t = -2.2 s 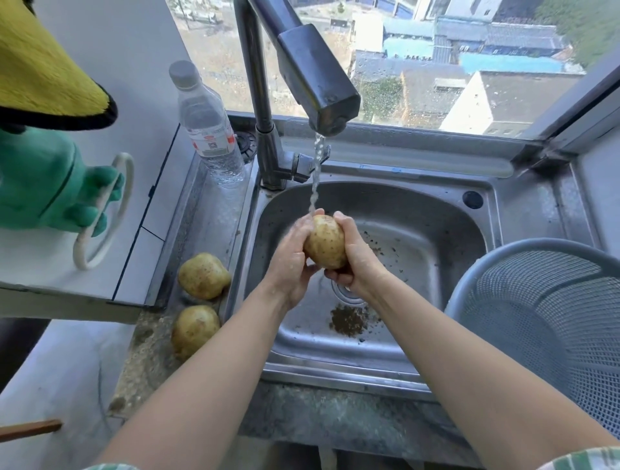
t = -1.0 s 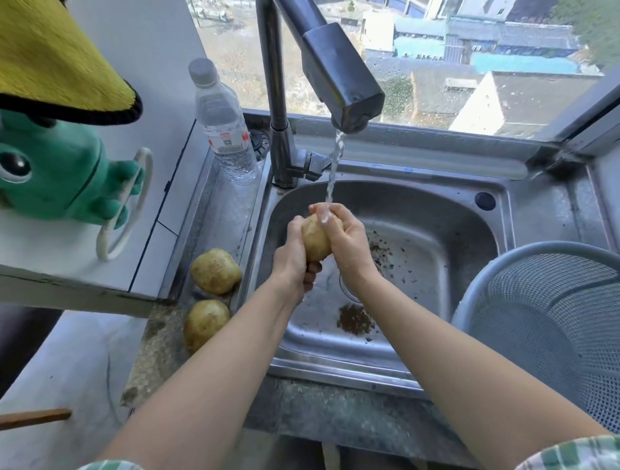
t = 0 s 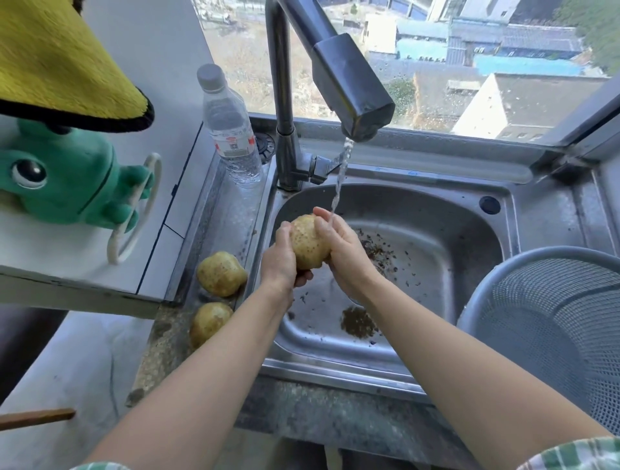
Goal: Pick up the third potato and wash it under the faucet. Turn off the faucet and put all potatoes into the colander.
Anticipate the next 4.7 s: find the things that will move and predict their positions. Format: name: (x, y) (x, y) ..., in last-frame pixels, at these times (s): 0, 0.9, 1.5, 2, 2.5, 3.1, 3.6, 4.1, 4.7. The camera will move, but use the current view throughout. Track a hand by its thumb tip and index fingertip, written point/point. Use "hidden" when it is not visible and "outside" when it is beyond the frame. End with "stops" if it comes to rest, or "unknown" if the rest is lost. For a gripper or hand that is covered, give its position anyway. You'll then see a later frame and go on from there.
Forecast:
large oval potato: (308, 241) (305, 249) (318, 239) (319, 240) (326, 238) (334, 233) (316, 239) (319, 233) (276, 219)
left hand: (287, 221)/(308, 242) (286, 229)/(325, 255) (293, 220)/(328, 253) (292, 220)/(322, 252) (316, 204)/(324, 242) (320, 219)/(318, 216) (294, 216)/(315, 237) (326, 212)/(324, 234) (300, 226)/(259, 210)
right hand: (314, 222)/(311, 214) (297, 219)/(297, 214) (308, 222)/(311, 214) (326, 211)/(312, 214) (341, 203)/(317, 214) (349, 211)/(327, 226) (332, 206)/(312, 212) (342, 201)/(319, 206) (310, 223)/(309, 218)

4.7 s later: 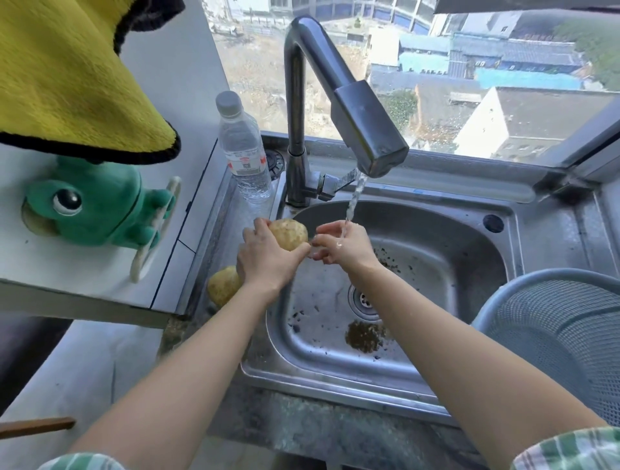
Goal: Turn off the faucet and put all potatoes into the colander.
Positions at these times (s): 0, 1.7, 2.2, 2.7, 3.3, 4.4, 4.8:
large oval potato: (287, 235) (237, 227) (237, 227) (237, 227) (241, 242) (227, 255) (271, 241)
round yellow potato: (225, 286) (225, 286) (225, 286) (225, 286) (225, 286) (216, 292) (267, 287)
yellow-brown potato: (226, 334) (226, 334) (226, 334) (226, 334) (224, 327) (208, 321) (243, 306)
metal faucet lever handle: (332, 187) hidden (321, 180) (328, 181) stops

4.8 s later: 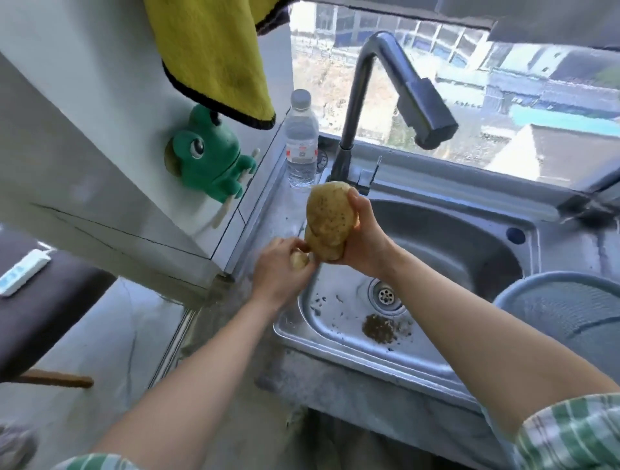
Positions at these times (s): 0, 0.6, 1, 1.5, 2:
large oval potato: (330, 211) outside outside (606, 387) (596, 384)
round yellow potato: (325, 244) (607, 343) (613, 435) hidden hidden
yellow-brown potato: (299, 260) (538, 347) (587, 393) (556, 403) (555, 407)
left hand: (320, 255)/(309, 251) (564, 330)/(555, 340) (577, 414)/(575, 355) (546, 421)/(546, 355) (551, 422)/(547, 368)
right hand: (347, 191)/(306, 217) outside outside/(597, 389) (595, 363)/outside (593, 374)/outside

